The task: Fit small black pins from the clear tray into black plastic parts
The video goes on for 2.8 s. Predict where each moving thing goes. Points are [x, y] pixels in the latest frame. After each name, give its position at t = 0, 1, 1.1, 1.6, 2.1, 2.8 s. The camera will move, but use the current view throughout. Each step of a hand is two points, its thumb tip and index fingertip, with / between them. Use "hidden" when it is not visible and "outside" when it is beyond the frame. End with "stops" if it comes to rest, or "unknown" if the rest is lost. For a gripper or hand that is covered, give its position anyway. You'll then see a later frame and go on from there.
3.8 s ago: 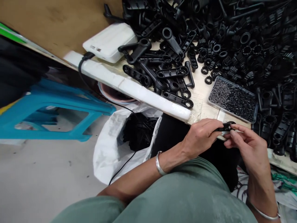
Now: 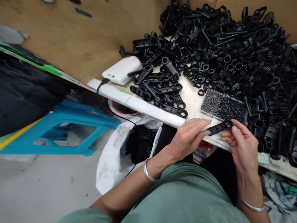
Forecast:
black plastic link with ring end: [220, 128] [221, 132] [221, 132] [222, 132] [219, 133] [212, 127]
left hand: [209, 132]/[213, 124] [213, 136]/[218, 139] [212, 135]/[217, 137] [212, 134]/[215, 137] [213, 137]/[217, 139] [206, 129]/[210, 131]
right hand: [232, 127]/[232, 121] [228, 128]/[227, 124] [231, 127]/[226, 125] [232, 130]/[229, 124] [226, 129]/[226, 126] [243, 129]/[240, 127]

